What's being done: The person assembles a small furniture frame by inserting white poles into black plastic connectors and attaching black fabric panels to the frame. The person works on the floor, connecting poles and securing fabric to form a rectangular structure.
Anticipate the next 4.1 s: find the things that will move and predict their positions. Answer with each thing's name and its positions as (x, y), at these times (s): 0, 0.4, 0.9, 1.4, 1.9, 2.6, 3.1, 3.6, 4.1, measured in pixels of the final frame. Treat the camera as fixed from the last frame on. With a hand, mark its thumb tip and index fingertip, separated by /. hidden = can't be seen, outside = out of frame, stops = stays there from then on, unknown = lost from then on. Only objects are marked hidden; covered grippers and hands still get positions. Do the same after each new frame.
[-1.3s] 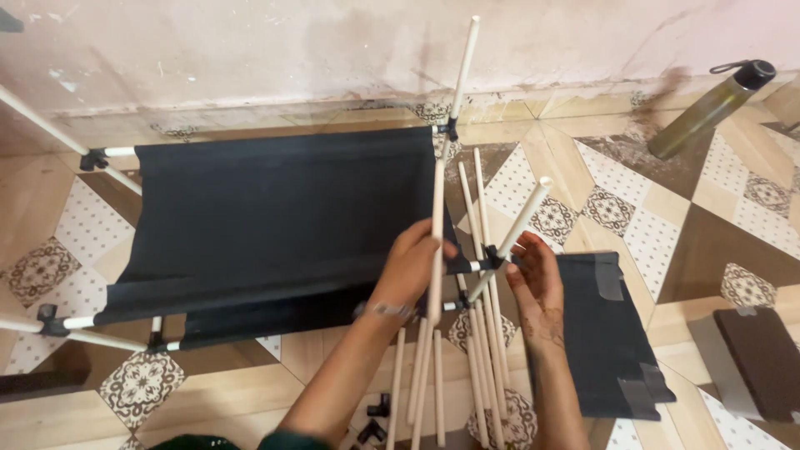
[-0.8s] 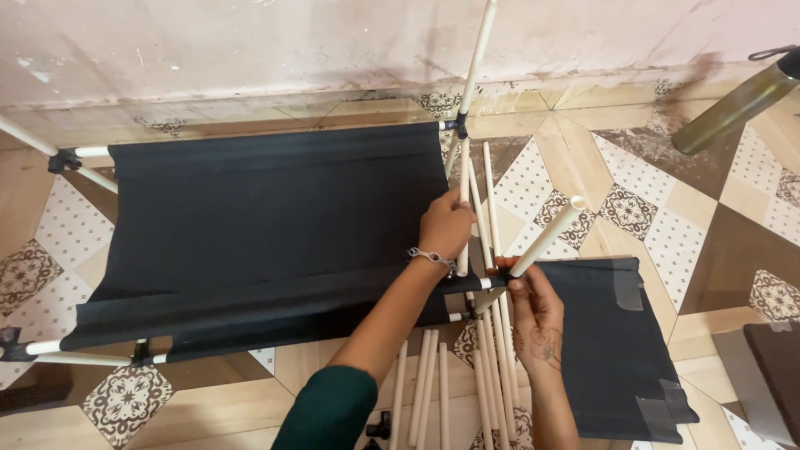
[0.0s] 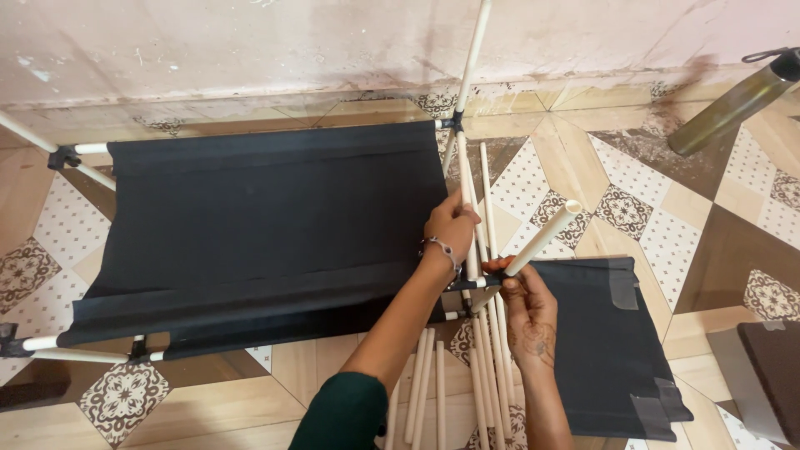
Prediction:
short white pole: (468, 206) (461, 203) (480, 205) (473, 199) stops
left hand: (467, 210)/(469, 183) (462, 204)/(466, 187) (496, 222)/(496, 233) (488, 226)/(489, 237) (488, 219)/(489, 228) (489, 215)/(490, 223) (493, 217)/(492, 224) (495, 220)/(496, 229) (500, 224)/(501, 236)
right hand: (506, 276)/(497, 263) (505, 277)/(496, 264) (489, 279)/(500, 262) stops

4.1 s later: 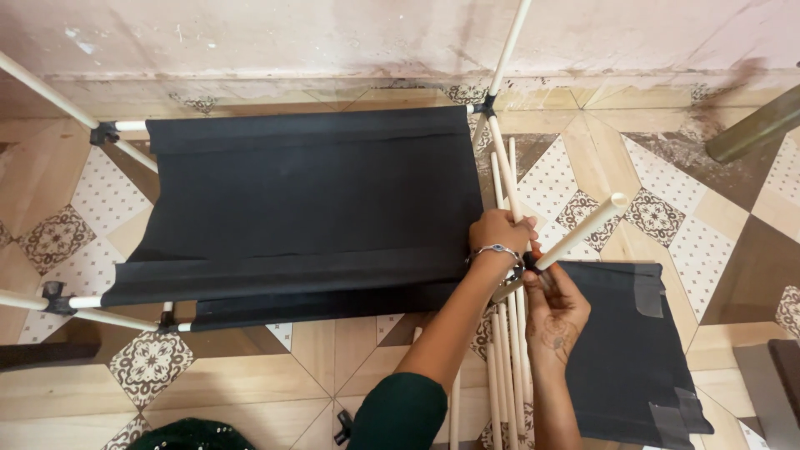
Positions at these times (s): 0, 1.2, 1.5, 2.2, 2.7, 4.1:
short white pole: hidden (415, 379) (422, 390) (278, 358) (171, 259) (62, 195)
left hand: (534, 217)/(533, 230) (408, 433)/(404, 424) (416, 432)/(405, 428) (231, 415)/(243, 396) (22, 289)/(6, 283) (90, 274)/(81, 259)
right hand: (525, 272)/(538, 250) (463, 408)/(473, 401) (462, 405)/(470, 400) (265, 415)/(268, 395) (194, 280)/(190, 305) (78, 231)/(85, 246)

